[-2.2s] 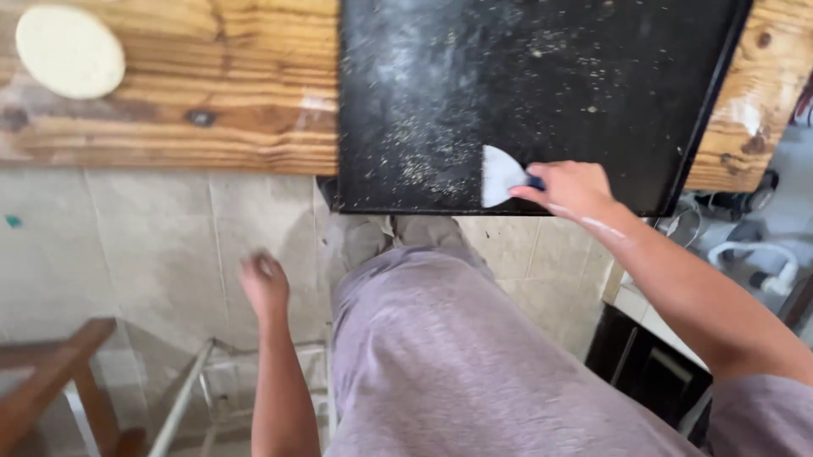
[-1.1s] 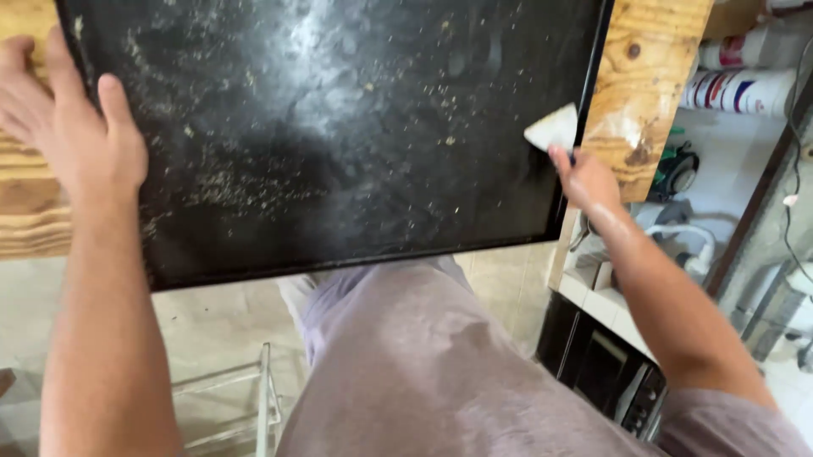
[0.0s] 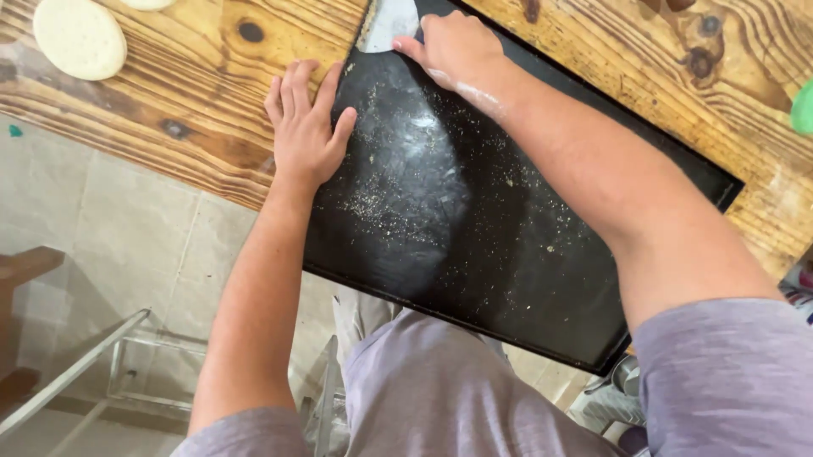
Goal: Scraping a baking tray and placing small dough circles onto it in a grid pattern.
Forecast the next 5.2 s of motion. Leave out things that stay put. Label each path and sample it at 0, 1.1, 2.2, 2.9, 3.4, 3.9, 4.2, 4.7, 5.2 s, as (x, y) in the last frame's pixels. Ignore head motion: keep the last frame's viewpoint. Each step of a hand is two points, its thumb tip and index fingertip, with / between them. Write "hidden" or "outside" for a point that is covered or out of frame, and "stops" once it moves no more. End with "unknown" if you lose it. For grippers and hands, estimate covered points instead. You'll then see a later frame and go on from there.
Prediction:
metal scraper with dark blue handle: (391, 25) (618, 227) (379, 89) (603, 291) (400, 158) (360, 132) (396, 183) (571, 308) (358, 206)
left hand: (351, 106)/(337, 64) (344, 107)/(343, 70) (341, 108)/(343, 67) (339, 106)/(344, 66) (333, 112)/(346, 73) (327, 113)/(344, 73) (299, 131)/(329, 105) (273, 195)/(320, 167) (270, 185)/(312, 165)
right hand: (390, 38)/(432, 41) (618, 243)/(648, 258) (378, 121)/(415, 126) (599, 311)/(622, 318) (401, 181)/(438, 187) (354, 155)/(393, 157) (403, 213)/(435, 212) (563, 326)/(585, 333) (357, 232)/(403, 235)

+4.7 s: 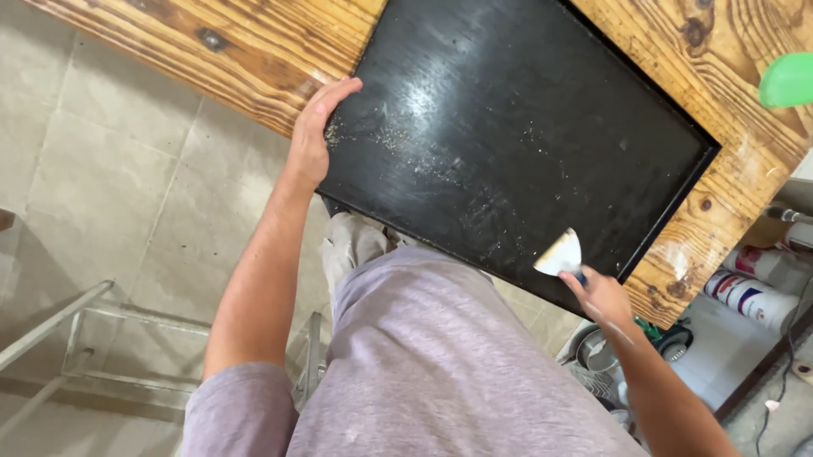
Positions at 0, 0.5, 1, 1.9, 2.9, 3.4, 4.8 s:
metal scraper with dark blue handle: (563, 256) (371, 142) (344, 124) (325, 217) (245, 236) outside outside
left hand: (318, 100)/(359, 84) (309, 97)/(349, 83) (291, 91)/(343, 81) (220, 228)/(238, 205) (118, 327)/(125, 307) (154, 332)/(169, 328) outside
right hand: (557, 271)/(573, 281) (381, 163)/(421, 173) (355, 149)/(394, 161) (337, 227)/(368, 221) (268, 241)/(280, 222) (31, 129)/(47, 112) outside

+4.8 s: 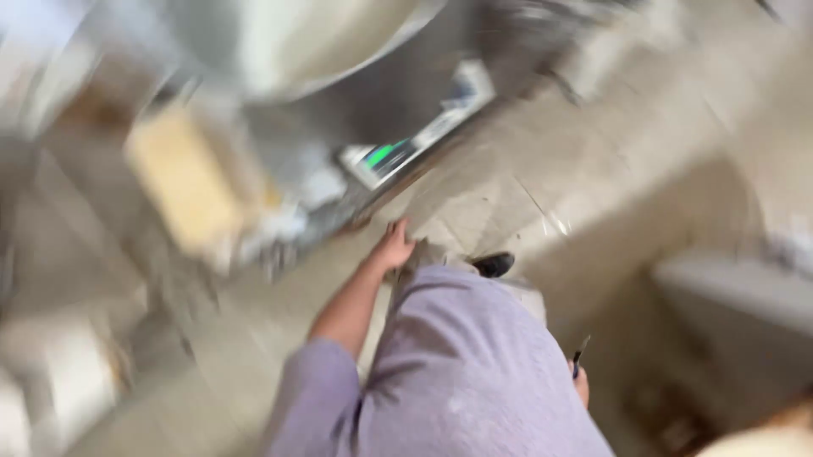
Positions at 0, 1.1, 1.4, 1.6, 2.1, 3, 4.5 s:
metal scraper with dark blue handle: (579, 357) (533, 339) (550, 443) outside outside outside hidden
right hand: (556, 394)/(552, 397) (517, 339)/(514, 340) (523, 426)/(515, 426) outside outside outside outside

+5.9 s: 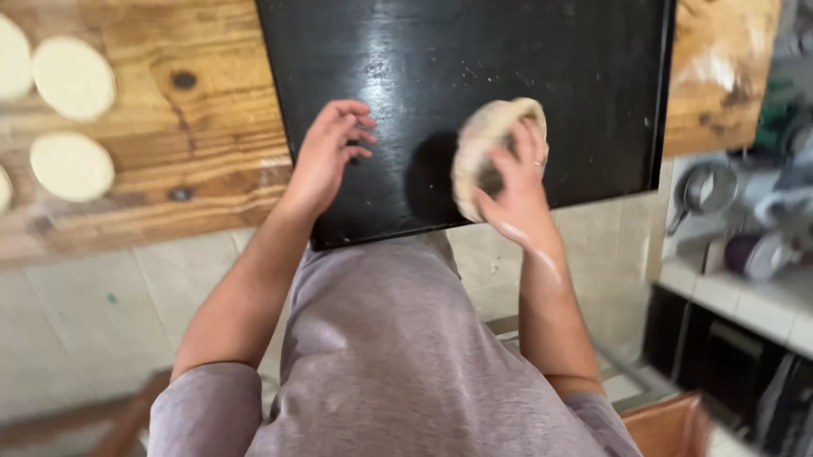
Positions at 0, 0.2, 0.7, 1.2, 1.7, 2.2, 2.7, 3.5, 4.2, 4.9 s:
crumpled beige rag: (495, 152) (471, 129) (472, 124) (451, 110) (304, 12) (361, 218) (621, 165) outside (638, 89) (573, 138)
left hand: (353, 121)/(366, 113) (326, 141)/(337, 130) (316, 172)/(323, 160) (281, 131)/(277, 121) (287, 109)/(259, 83) (298, 107)/(266, 69) (319, 111)/(277, 68) (316, 113)/(273, 72) (298, 114)/(276, 84) (281, 113)/(270, 92)
right hand: (467, 199)/(477, 159) (490, 152)/(469, 137) (493, 109)/(498, 94) (463, 126)/(450, 106) (314, 19)/(296, 15) (363, 240)/(348, 244) (620, 189)/(599, 178) (425, 9)/(411, 7) (616, 90)/(616, 88) (563, 169)/(552, 161)

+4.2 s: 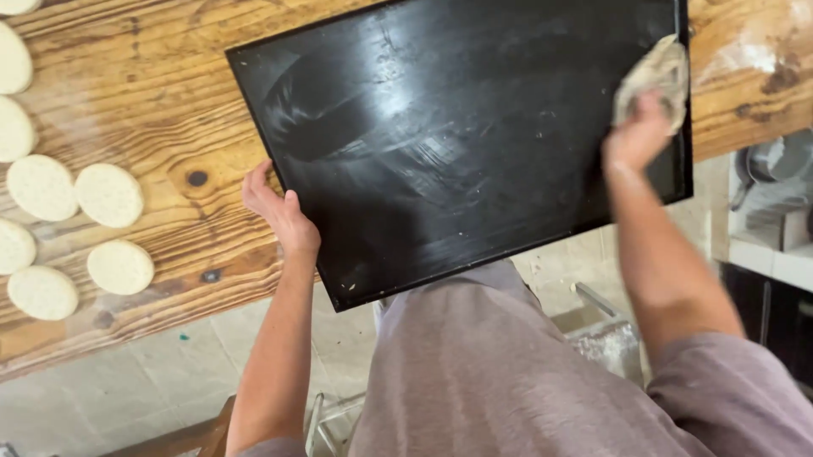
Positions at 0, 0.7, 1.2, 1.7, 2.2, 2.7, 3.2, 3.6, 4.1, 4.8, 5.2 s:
crumpled beige rag: (653, 86) (583, 154) outside outside hidden hidden hidden hidden hidden hidden hidden
small dough circle: (121, 267) (121, 267) (121, 267) (121, 267) (136, 265) (263, 322) (348, 275) (351, 279) stops
small dough circle: (109, 196) (109, 196) (109, 196) (109, 196) (110, 210) (361, 273) (351, 241) (343, 216) (333, 220) (336, 228) (336, 228)
small dough circle: (42, 187) (42, 187) (42, 187) (42, 187) (42, 187) (42, 187) (42, 187) (42, 187) (42, 187) (42, 187) (65, 194)
left hand: (291, 192)/(269, 163) (278, 189)/(265, 171) (308, 296)/(288, 292) (225, 350)/(216, 343) (145, 272)/(114, 278) (255, 330)/(243, 314) (345, 288)/(321, 264) (355, 310)/(350, 293) (266, 298)/(259, 286) (80, 265)/(70, 256) (86, 205)/(41, 208)
right hand: (630, 87)/(630, 83) (580, 182)/(567, 174) outside (299, 72)/(284, 46) (140, 204)/(123, 183) (363, 264)/(354, 246) (345, 265)/(335, 243) (348, 202)/(341, 189) (338, 208)/(330, 194) (296, 194)/(282, 166) unknown

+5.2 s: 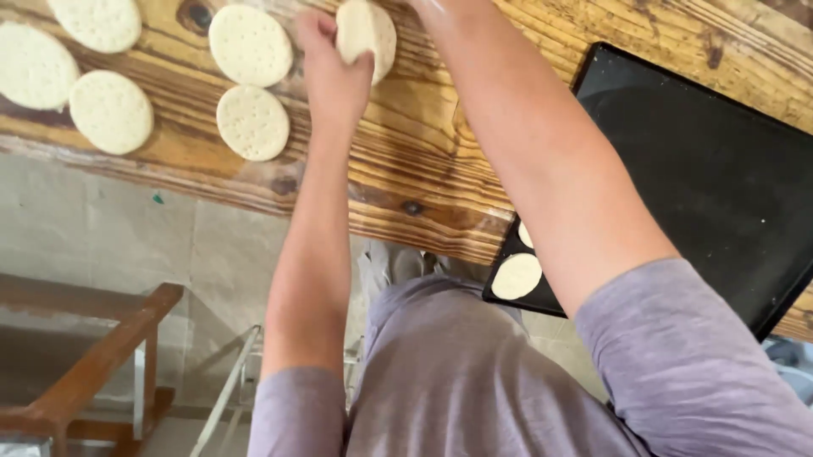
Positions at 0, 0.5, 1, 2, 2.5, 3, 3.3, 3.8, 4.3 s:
small dough circle: (366, 38) (568, 191) (574, 156) stops
small dough circle: hidden hidden (577, 96) (603, 96) stops
small dough circle: (253, 122) (253, 122) (253, 122) (243, 117) (352, 241) (559, 294) (564, 288) (567, 301) (567, 301)
small dough circle: (250, 44) (250, 44) (250, 44) (250, 44) (302, 111) (594, 244) (602, 254) (602, 257) hidden
small dough circle: (110, 112) (110, 112) (110, 112) (110, 112) (110, 112) hidden hidden hidden (131, 124)
left hand: (363, 59)/(333, 33) (561, 200)/(587, 160) (560, 161)/(574, 128) (251, 120)/(195, 114) (353, 240)/(345, 216) (558, 292)/(564, 273) (564, 286)/(572, 266) (371, 189)/(368, 181) (139, 115)/(95, 129)

